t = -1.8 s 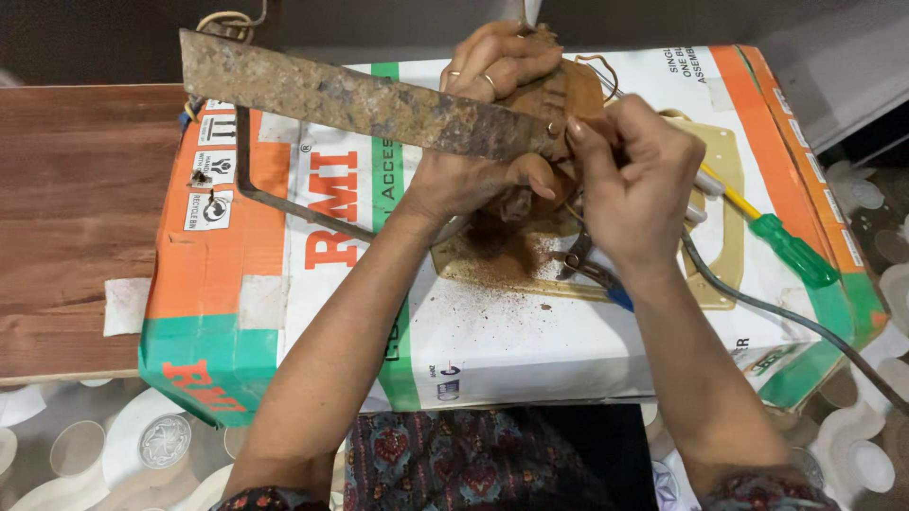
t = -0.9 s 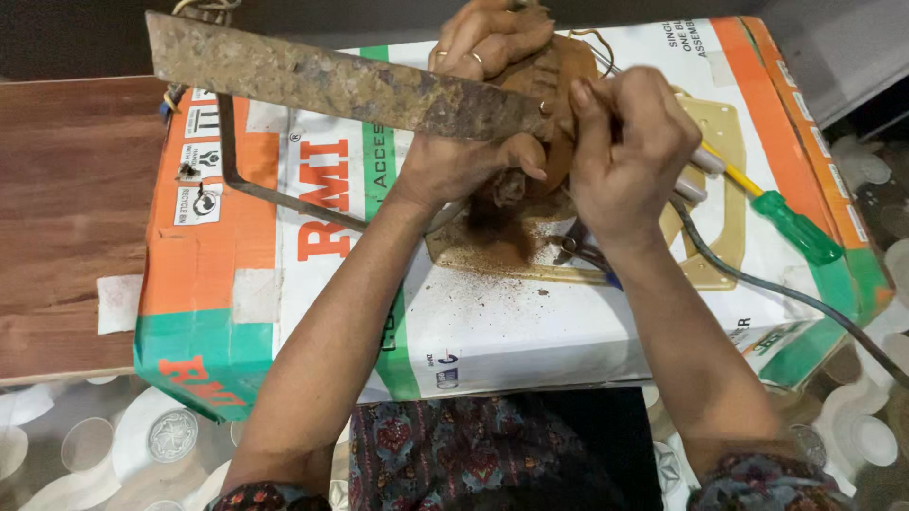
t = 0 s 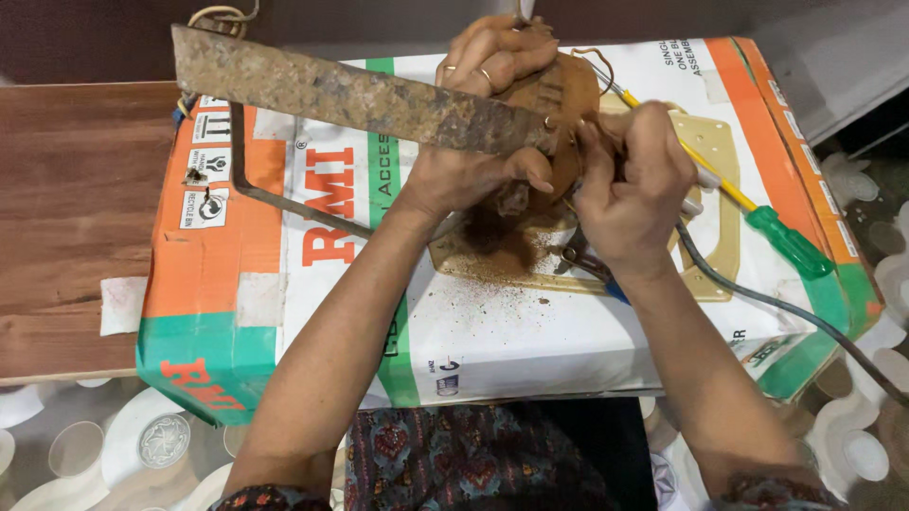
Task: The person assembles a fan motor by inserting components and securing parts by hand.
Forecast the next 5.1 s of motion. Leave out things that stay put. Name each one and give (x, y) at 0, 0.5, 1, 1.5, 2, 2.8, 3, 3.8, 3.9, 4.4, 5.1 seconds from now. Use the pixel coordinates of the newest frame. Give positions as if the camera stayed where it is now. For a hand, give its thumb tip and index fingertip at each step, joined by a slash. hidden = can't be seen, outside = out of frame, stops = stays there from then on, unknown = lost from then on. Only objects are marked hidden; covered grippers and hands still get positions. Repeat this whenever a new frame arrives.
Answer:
small piece of brown sandpaper: (602, 131) (597, 119) (595, 127) (599, 133) (600, 65) (594, 59) (593, 105) (598, 103) (597, 96) (594, 59) (591, 108)
right hand: (591, 126)/(610, 150) (598, 119)/(610, 128) (599, 131)/(620, 129) (609, 143)/(615, 143) (597, 67)/(630, 94) (602, 71)/(618, 86) (588, 105)/(607, 130) (583, 93)/(602, 128) (583, 87)/(603, 120) (585, 52)/(596, 78) (581, 102)/(586, 129)

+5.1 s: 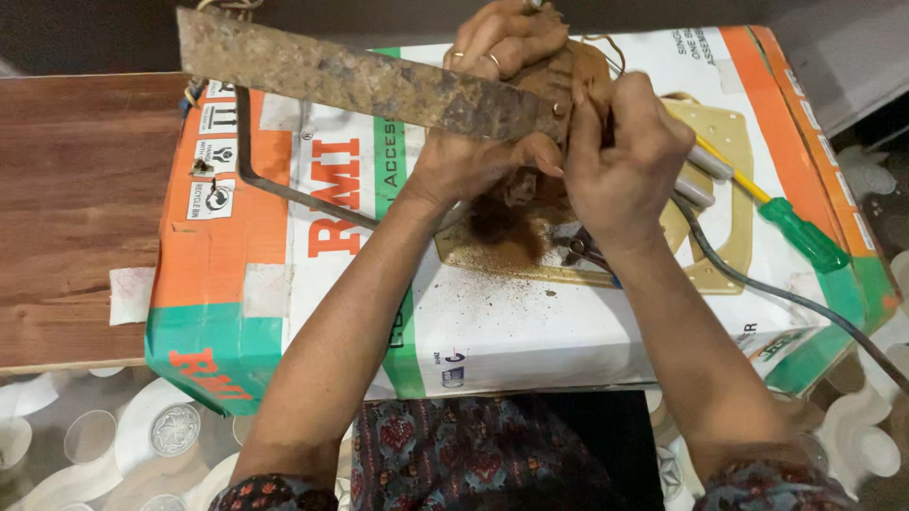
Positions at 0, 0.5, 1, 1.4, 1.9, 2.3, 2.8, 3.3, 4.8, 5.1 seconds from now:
small piece of brown sandpaper: (598, 94) (610, 62) (592, 70) (585, 84) (596, 109) (588, 121) (586, 114) (579, 116) (587, 87) (580, 130)
right hand: (588, 88)/(593, 116) (607, 61)/(624, 84) (603, 71)/(623, 97) (608, 105)/(616, 104) (604, 127)/(614, 135) (591, 123)/(599, 139) (593, 121)/(600, 112) (582, 136)/(588, 106) (624, 116)/(609, 97) (622, 153)/(601, 130)

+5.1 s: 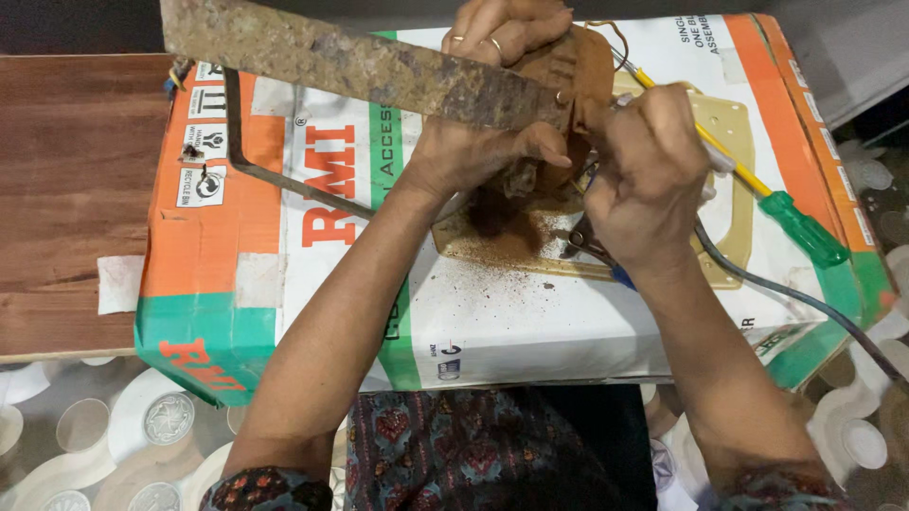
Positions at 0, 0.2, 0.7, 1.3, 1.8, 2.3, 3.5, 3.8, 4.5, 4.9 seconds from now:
small piece of brown sandpaper: (588, 124) (589, 73) (585, 55) (579, 97) (584, 102) (594, 104) (590, 138) (570, 172) (589, 68) (562, 89)
left hand: (573, 168)/(560, 21) (571, 167)/(560, 23) (561, 177)/(562, 31) (571, 175)/(558, 30) (569, 170)/(561, 28) (575, 165)/(563, 26) (569, 176)/(560, 29) (556, 197)/(557, 24) (578, 188)/outside (581, 193)/outside
right hand: (630, 148)/(609, 124) (631, 125)/(626, 108) (626, 88)/(604, 63) (604, 141)/(594, 101) (602, 136)/(600, 108) (616, 125)/(607, 106) (609, 178)/(601, 153) (582, 213)/(573, 157) (625, 73)/(614, 58) (614, 100)/(583, 85)

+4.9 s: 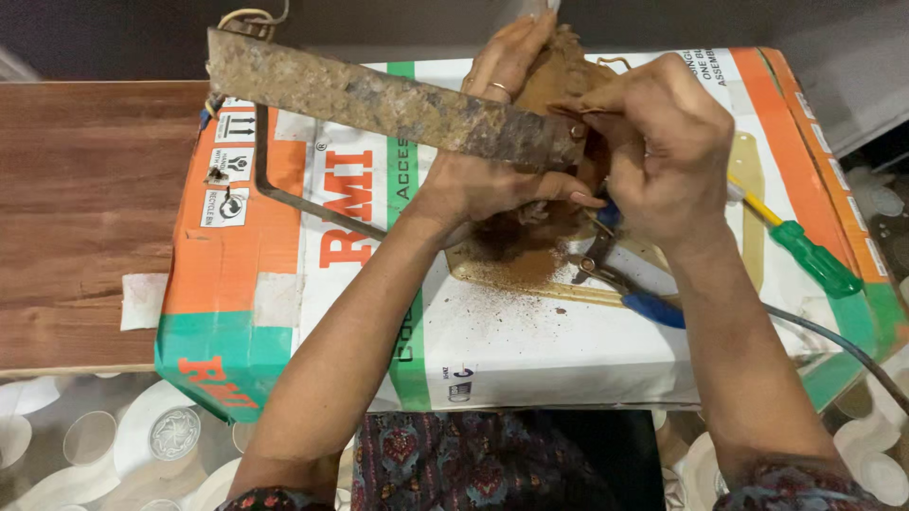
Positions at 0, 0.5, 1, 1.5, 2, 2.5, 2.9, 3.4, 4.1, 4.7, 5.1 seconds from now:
small piece of brown sandpaper: (571, 109) (579, 103) (578, 100) (610, 74) (567, 93) (593, 96) (574, 89) (537, 79) (613, 48) (592, 73) (578, 65)
left hand: (589, 208)/(547, 16) (592, 187)/(548, 21) (590, 191)/(551, 21) (588, 198)/(548, 29) (584, 197)/(545, 17) (592, 191)/(520, 3) (585, 191)/outside (595, 202)/outside (593, 209)/(510, 7) (593, 204)/(512, 5) (595, 201)/(510, 3)
right hand: (621, 119)/(592, 105) (614, 118)/(594, 107) (617, 107)/(605, 98) (634, 82)/(631, 91) (616, 103)/(596, 94) (613, 96)/(600, 90) (614, 93)/(596, 87) (596, 92)/(571, 78) (630, 75)/(624, 77) (615, 76)/(605, 76) (605, 76)/(602, 76)

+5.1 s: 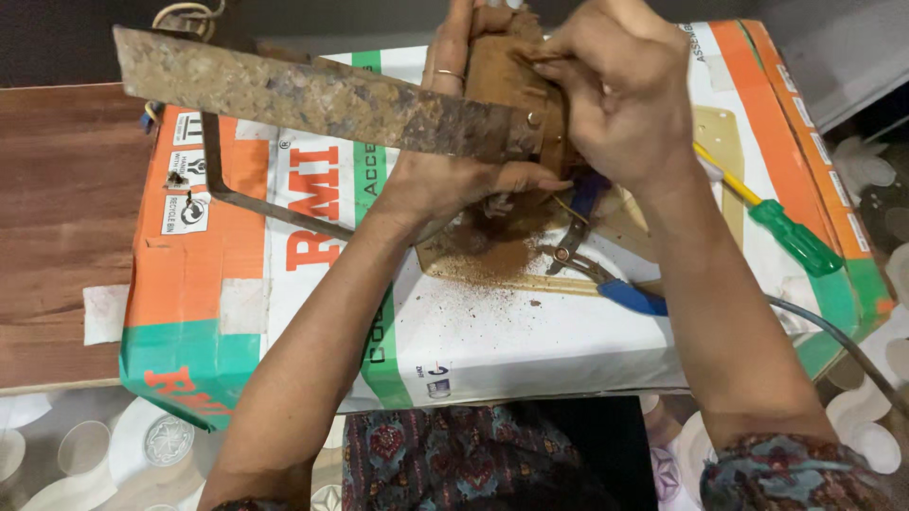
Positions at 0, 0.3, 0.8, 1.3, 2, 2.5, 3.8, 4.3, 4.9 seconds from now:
small piece of brown sandpaper: (534, 55) (553, 68) (544, 60) (566, 71) (570, 53) (563, 83) (558, 94) (558, 130) (604, 99)
left hand: (561, 194)/outside (557, 198)/outside (549, 205)/outside (531, 201)/(492, 14) (521, 194)/(493, 14) (535, 187)/(496, 15) (522, 193)/(503, 34) stops
right hand: (563, 66)/(558, 66) (563, 65)/(567, 63) (566, 77)/(568, 74) (579, 86)/(583, 83) (581, 58)/(577, 38) (589, 99)/(567, 73) (593, 109)/(560, 73) (601, 145)/(574, 115) (620, 95)/(612, 88)

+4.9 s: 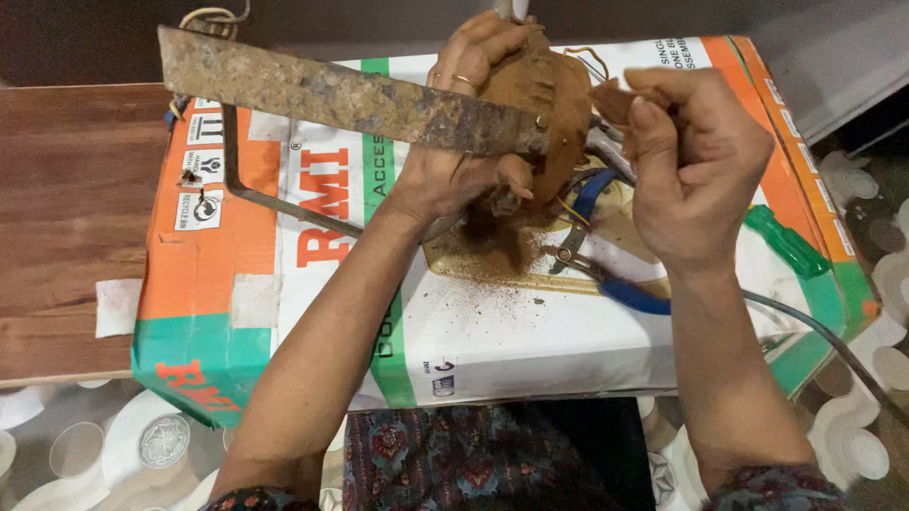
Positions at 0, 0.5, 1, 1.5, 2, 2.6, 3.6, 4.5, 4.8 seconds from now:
small piece of brown sandpaper: (616, 104) (569, 127) (589, 120) (585, 133) (587, 109) (584, 105) (581, 117) (547, 145) (537, 139)
left hand: (533, 196)/(520, 39) (544, 193)/(528, 46) (548, 198)/(532, 46) (555, 193)/(530, 42) (552, 195)/(536, 42) (544, 192)/(535, 42) (540, 192)/(528, 44) (559, 163)/(526, 47) (548, 154)/(524, 46)
right hand: (632, 100)/(625, 94) (559, 146)/(579, 104) (574, 116)/(584, 126) (576, 112)/(579, 137) (583, 117)/(586, 130) (579, 104)/(581, 110) (569, 110)/(582, 138) (557, 157)/(549, 136) (557, 159)/(549, 134)

